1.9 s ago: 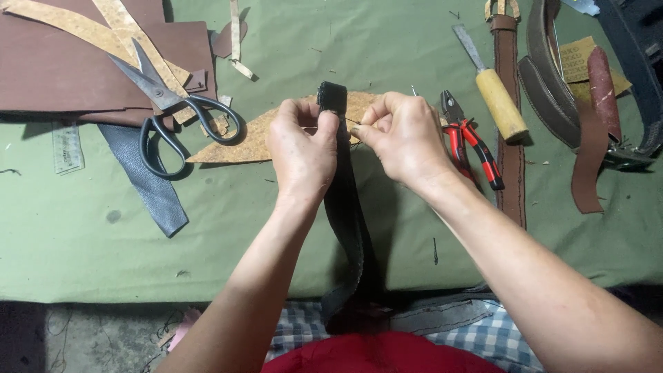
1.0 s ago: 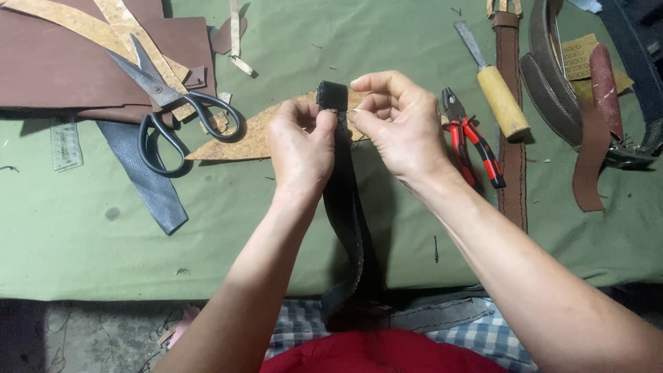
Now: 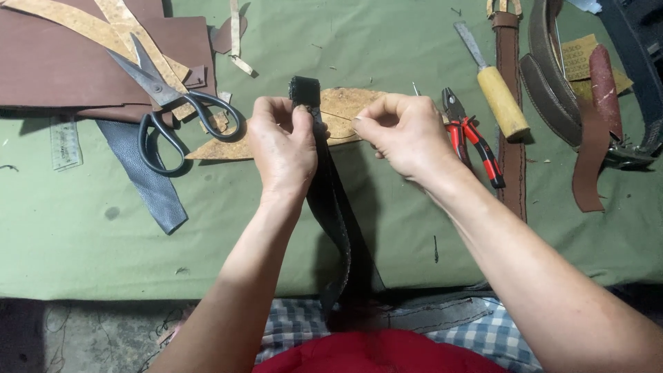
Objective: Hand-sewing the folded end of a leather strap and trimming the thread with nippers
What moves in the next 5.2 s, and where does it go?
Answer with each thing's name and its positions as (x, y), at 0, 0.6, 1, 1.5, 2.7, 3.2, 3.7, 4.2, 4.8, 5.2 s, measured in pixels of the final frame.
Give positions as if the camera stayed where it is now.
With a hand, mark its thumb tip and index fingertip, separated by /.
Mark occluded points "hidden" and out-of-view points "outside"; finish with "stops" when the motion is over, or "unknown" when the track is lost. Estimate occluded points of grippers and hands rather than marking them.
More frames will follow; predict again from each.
awl with pale wooden handle: (416, 91) (416, 91) (416, 91) (416, 91) (416, 91) (416, 91) (432, 130) (452, 97) (456, 91) (470, 101)
dark sewing thread: (339, 116) (357, 131) (353, 114) (364, 110) (364, 124) (359, 167) stops
left hand: (297, 111)/(298, 107) (324, 108)/(319, 107) (334, 106)/(335, 102) (327, 105)/(334, 102) (329, 105)/(329, 94) (326, 104)/(319, 94) (312, 108)/(302, 98) (309, 111)/(299, 102) (294, 128)/(288, 125) (293, 132)/(283, 126)
right hand: (357, 126)/(356, 125) (369, 99)/(361, 91) (358, 118)/(356, 124) (383, 121)/(385, 122) (384, 142)/(387, 148) (438, 133)/(442, 120) (427, 152)/(446, 143) (449, 121)/(464, 112) (444, 99)/(443, 94) (517, 126)/(508, 120)

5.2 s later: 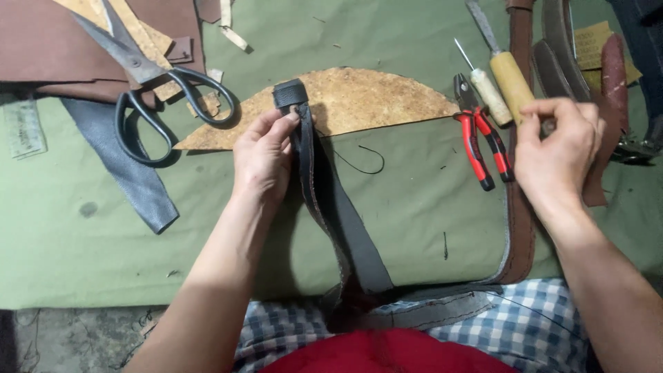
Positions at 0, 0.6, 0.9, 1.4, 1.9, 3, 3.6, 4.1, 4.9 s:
red and black pliers: (478, 126) (477, 119) (512, 85) (540, 77) stops
dark sewing thread: (366, 166) (366, 166) (366, 166) (366, 166) (366, 166) (366, 166) (367, 132) (382, 124) (365, 130)
right hand: (537, 119)/(528, 113) (469, 151)/(499, 130) (502, 111)/(538, 95) (545, 88)/(565, 73) (445, 156)/(434, 152) (359, 171)/(365, 154) (400, 135)/(398, 142) (446, 117)/(448, 115) (389, 157)/(399, 134)

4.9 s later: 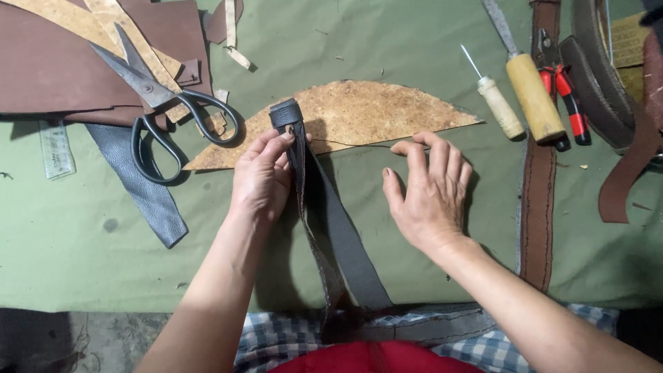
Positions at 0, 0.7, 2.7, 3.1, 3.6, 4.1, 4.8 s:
black leather strap: (316, 223) (318, 224) (319, 238) (327, 233) stops
red thread nippers: hidden hidden hidden (362, 147) (356, 159) (354, 156) (345, 151)
left hand: (295, 135)/(287, 128) (295, 136)/(288, 129) (294, 139)/(282, 133) (300, 137)/(296, 130) (328, 137)/(321, 135) stops

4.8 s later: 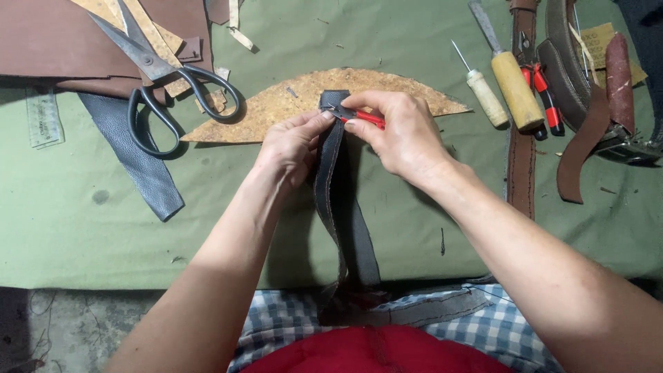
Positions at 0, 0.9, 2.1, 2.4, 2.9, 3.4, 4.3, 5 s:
red thread nippers: (357, 116) (437, 93) (442, 61) stops
left hand: (337, 113)/(331, 113) (330, 117)/(333, 113) (323, 119)/(323, 115) (330, 123)/(326, 112) (338, 126)/(329, 111) (343, 124)/(328, 114) (346, 128)/(333, 114) (335, 124)/(327, 113)
right hand: (351, 125)/(341, 105) (431, 103)/(431, 78) (349, 96)/(352, 98) (340, 124)/(344, 121) (346, 122)/(347, 111) (344, 117)/(347, 118) (348, 108)/(349, 110) (344, 118)/(347, 119)

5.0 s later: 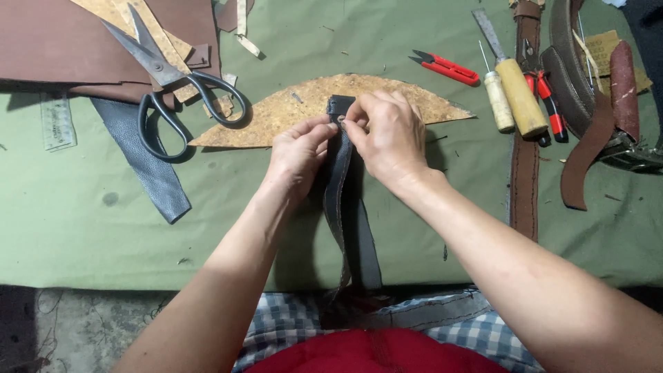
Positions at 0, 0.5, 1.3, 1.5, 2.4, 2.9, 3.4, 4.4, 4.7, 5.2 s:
black leather strap: (336, 209) (336, 211) (338, 214) (351, 208) (372, 201) (370, 197) (368, 200) (369, 200) (364, 194) (353, 186)
left hand: (339, 129)/(332, 118) (343, 127)/(334, 118) (344, 129)/(334, 120) (349, 118)/(343, 109) (374, 108)/(371, 87) (369, 91)/(366, 85) (368, 102)/(368, 103) (356, 104)/(348, 67) (352, 103)/(350, 97) (352, 87)/(361, 82)
right hand: (348, 123)/(351, 124) (354, 120)/(352, 120) (355, 123)/(354, 121) (364, 108)/(361, 106) (384, 98)/(374, 100) (376, 88)/(363, 88) (365, 96)/(354, 100) (379, 90)/(389, 85) (378, 85)/(392, 78) (384, 72)/(379, 72)

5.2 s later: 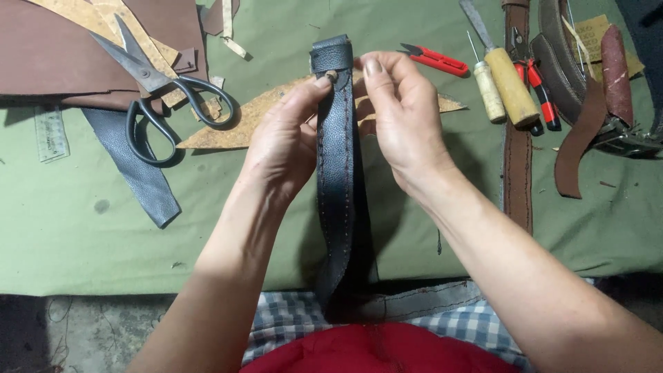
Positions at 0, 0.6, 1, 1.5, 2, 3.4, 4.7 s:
black leather strap: (337, 181) (343, 169) (347, 161) (402, 175) (359, 176) (350, 190) (363, 187)
left hand: (329, 82)/(340, 78) (336, 61)/(345, 62) (334, 29)/(334, 32) (325, 40)/(322, 39) (334, 55)/(332, 58) (334, 86)/(334, 90) (335, 89)/(339, 96)
right hand: (361, 67)/(356, 66) (346, 71)/(345, 73) (340, 90)/(339, 79) (378, 88)/(367, 116) (367, 65)/(360, 55) (347, 79)/(344, 81) (354, 77)/(357, 80)

